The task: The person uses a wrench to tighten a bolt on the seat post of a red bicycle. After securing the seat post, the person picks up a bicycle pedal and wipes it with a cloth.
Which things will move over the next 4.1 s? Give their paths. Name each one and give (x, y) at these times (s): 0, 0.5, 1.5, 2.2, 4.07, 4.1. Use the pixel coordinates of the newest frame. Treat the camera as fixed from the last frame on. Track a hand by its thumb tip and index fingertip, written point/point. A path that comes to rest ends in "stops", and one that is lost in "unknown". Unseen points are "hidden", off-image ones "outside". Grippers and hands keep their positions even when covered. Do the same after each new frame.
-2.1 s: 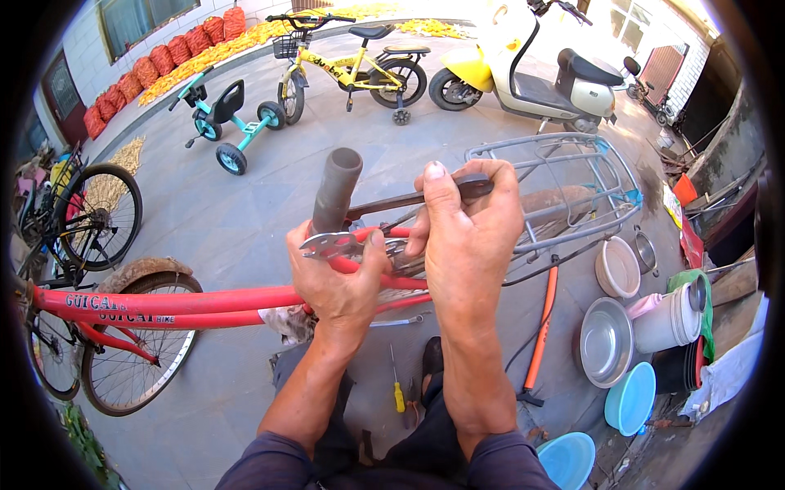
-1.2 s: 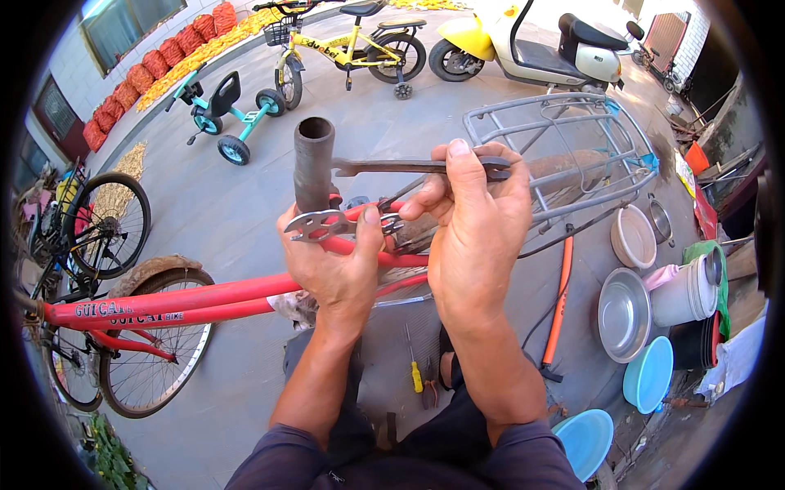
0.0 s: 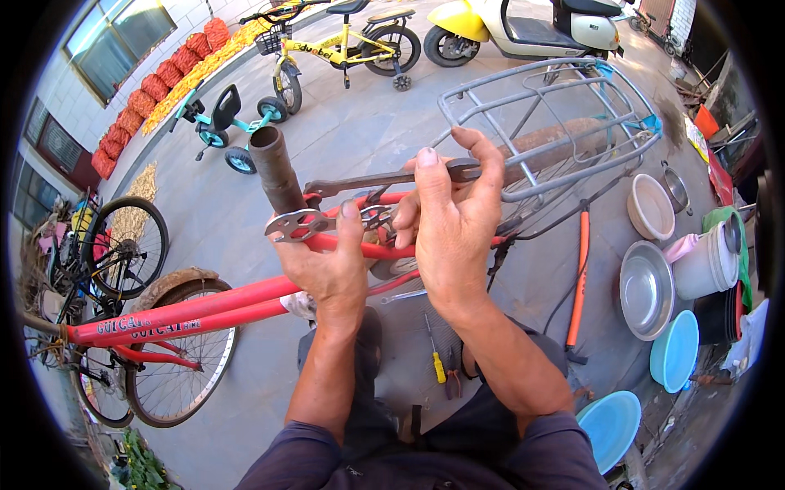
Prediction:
dark open-end wrench: (395, 178) (387, 165) (365, 158) (376, 157) (380, 151) (382, 152)
right hand: (427, 152)/(450, 137) (418, 131)/(438, 127) (381, 121)/(407, 104) (387, 120)/(408, 120) (401, 109)/(422, 109) (401, 111)/(423, 110)

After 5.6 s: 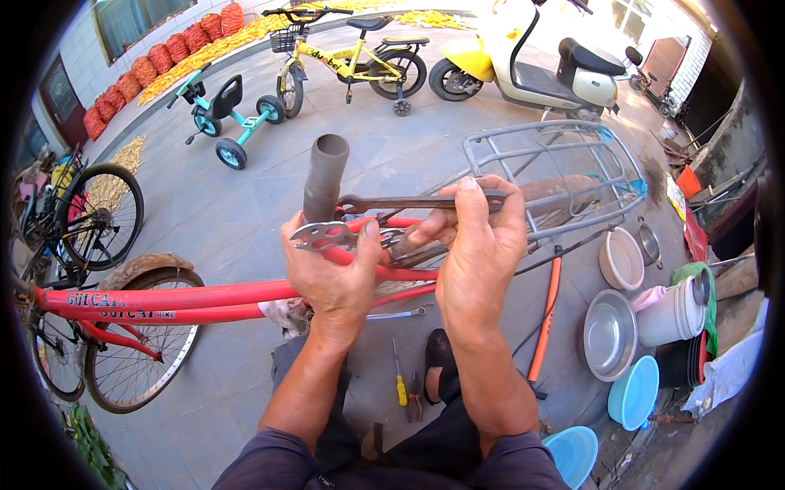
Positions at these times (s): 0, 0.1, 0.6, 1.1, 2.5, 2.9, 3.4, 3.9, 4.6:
dark open-end wrench: (421, 202) (418, 203) (412, 205) (412, 205) (427, 180) (417, 174) (404, 183) stops
flat silver multi-hole spanner: (347, 236) (345, 236) (337, 234) (331, 235) (347, 238) stops
right hand: (470, 181)/(476, 178) (467, 182)/(471, 179) (465, 186)/(463, 185) (447, 189)/(456, 188) (464, 140)/(473, 147) (451, 139)/(458, 145) (422, 155)/(437, 156) (428, 150)/(443, 154) (419, 144)/(431, 146)

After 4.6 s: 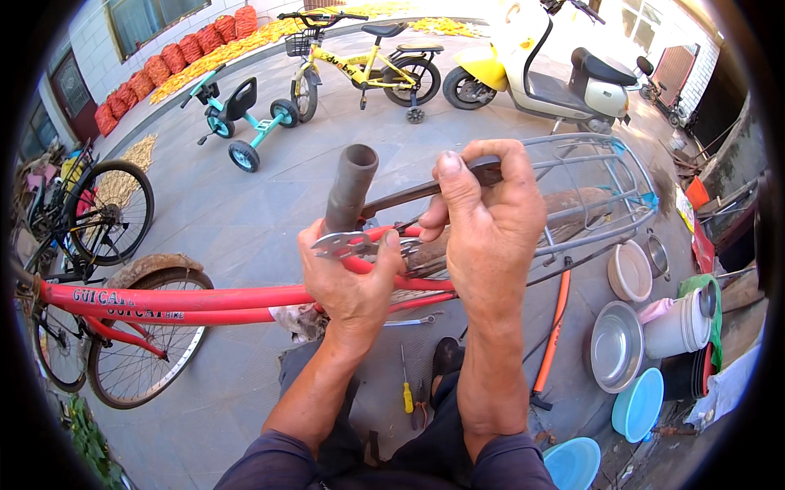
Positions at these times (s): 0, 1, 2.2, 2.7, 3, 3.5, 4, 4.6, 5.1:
dark open-end wrench: (427, 190) (436, 187) (515, 256) (433, 256) (434, 269) hidden hidden hidden hidden
flat silver multi-hole spanner: (364, 245) (383, 236) (383, 232) (378, 226) (372, 242) (374, 337) (368, 368) (363, 372) (376, 392)
left hand: (386, 237)/(335, 219) (409, 236)/(348, 210) (410, 240)/(352, 209) (401, 239)/(350, 205) (347, 255)/(343, 207) (328, 256)/(328, 205) (360, 236)/(339, 184) (320, 219)/(340, 186) (317, 220)/(338, 182)
right hand: (443, 155)/(454, 157) (476, 137)/(490, 139) (544, 142)/(550, 151) (412, 244)/(410, 225) (408, 254)/(404, 242) (409, 339)/(405, 330) (399, 368)/(392, 361) (393, 370)/(384, 362) (393, 390)/(391, 390)

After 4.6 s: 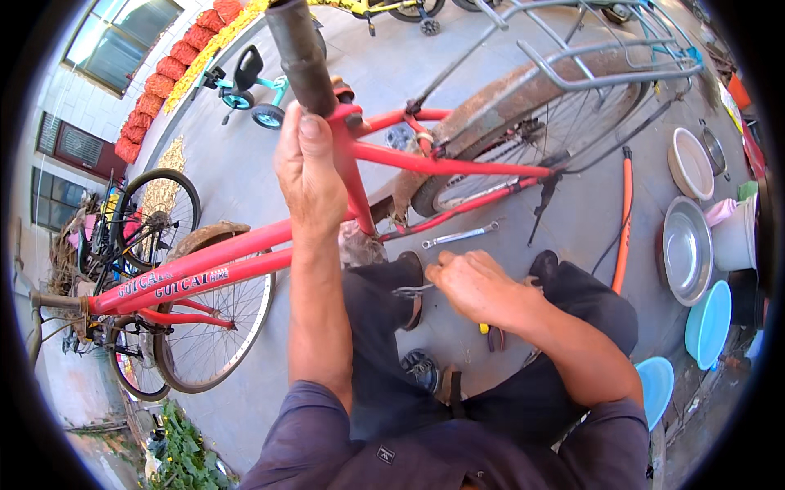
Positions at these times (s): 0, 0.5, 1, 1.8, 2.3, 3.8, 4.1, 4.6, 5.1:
dark open-end wrench: hidden hidden hidden hidden (497, 278) (468, 300) (468, 300) hidden hidden
flat silver multi-hole spanner: (420, 290) (444, 315) (477, 307) (494, 305) (505, 304) stops
dirty white cloth: (359, 247) (359, 247) (359, 247) (359, 247) (359, 247) (341, 247) (327, 260) (375, 228) (444, 208)
left hand: (303, 115)/(330, 84) (301, 117)/(325, 81) (333, 145)/(343, 102) (279, 208)/(272, 185) (335, 320)/(340, 317) (349, 245)/(331, 236) (321, 245)/(316, 238) (344, 315)/(336, 306) (396, 380)/(391, 359)
right hand: (453, 284)/(442, 276) (462, 309)/(460, 309) (492, 304)/(490, 302) (508, 276)/(502, 266) (501, 278)/(502, 265) (399, 235)/(402, 228) (371, 248)/(377, 222) (387, 218)/(371, 198) (445, 203)/(429, 179)

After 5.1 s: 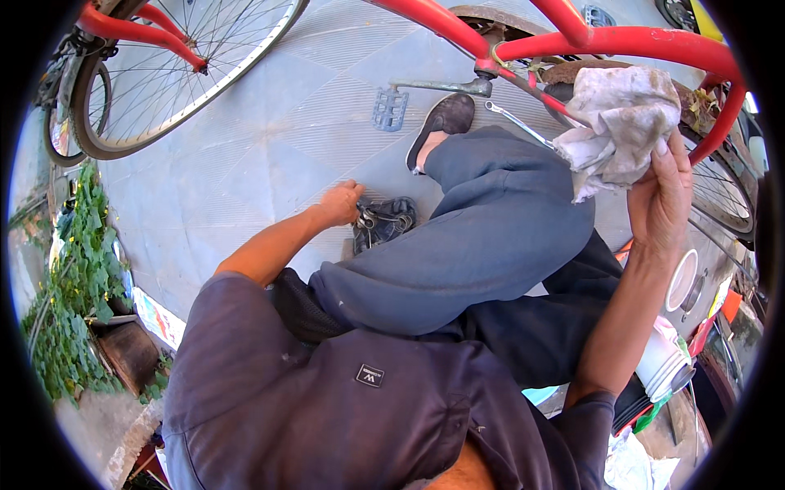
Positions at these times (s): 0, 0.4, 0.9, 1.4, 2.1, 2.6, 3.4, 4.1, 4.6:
dirty white cloth: (617, 125) (607, 146) (595, 157) (570, 154) (553, 144) (556, 105) (659, 111) (640, 178) (597, 160)
black bicycle saddle with springs: (385, 222) (374, 223) (369, 221) (358, 224) (324, 191) (288, 155) (635, 54) (549, 168) (543, 183)
left hand: (356, 216)/(361, 189) (373, 223)/(376, 205) (368, 227)/(370, 204) (383, 231)/(377, 214) (357, 218)/(348, 203) (260, 153)/(251, 130) unknown
right hand: (660, 144)/(649, 103) (652, 164)/(646, 119) (645, 176)/(636, 133) (625, 167)/(613, 126) (616, 161)/(601, 119) (639, 148)/(612, 89) (711, 182)/(684, 118) (667, 210)/(665, 181) (608, 184)/(626, 152)

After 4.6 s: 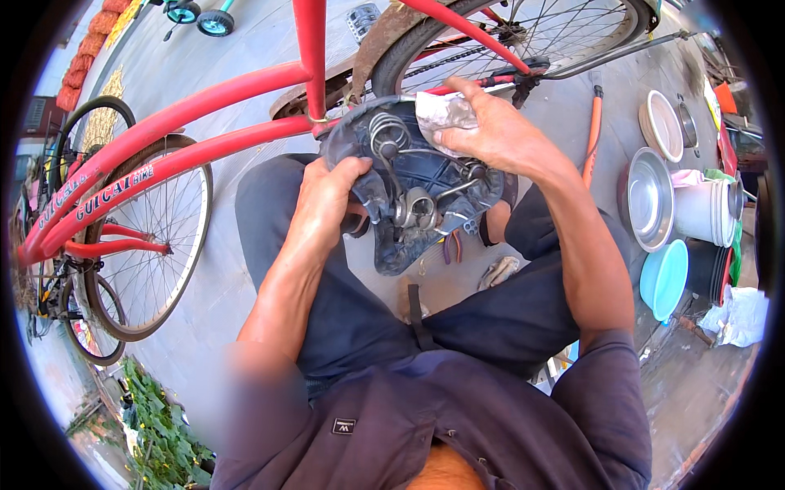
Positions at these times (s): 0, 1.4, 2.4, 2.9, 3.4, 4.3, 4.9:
dirty white cloth: (446, 118) (447, 133) (458, 112) (484, 106) (434, 123) (386, 136) (355, 192)
black bicycle saddle with springs: (411, 178) (418, 173) (422, 173) (424, 171) (442, 190) (372, 229) (378, 268)
left hand: (362, 157)/(373, 159) (398, 219)/(385, 153) (393, 215)/(388, 157) (395, 222)/(380, 150) (403, 237)/(391, 170) (387, 263)/(356, 188) (362, 280)/(357, 222)
right hand: (443, 132)/(453, 89) (454, 126)/(446, 109) (471, 113)/(463, 89) (495, 102)/(488, 82) (472, 138)/(441, 129) (394, 162)/(397, 118) (363, 205)/(367, 170)

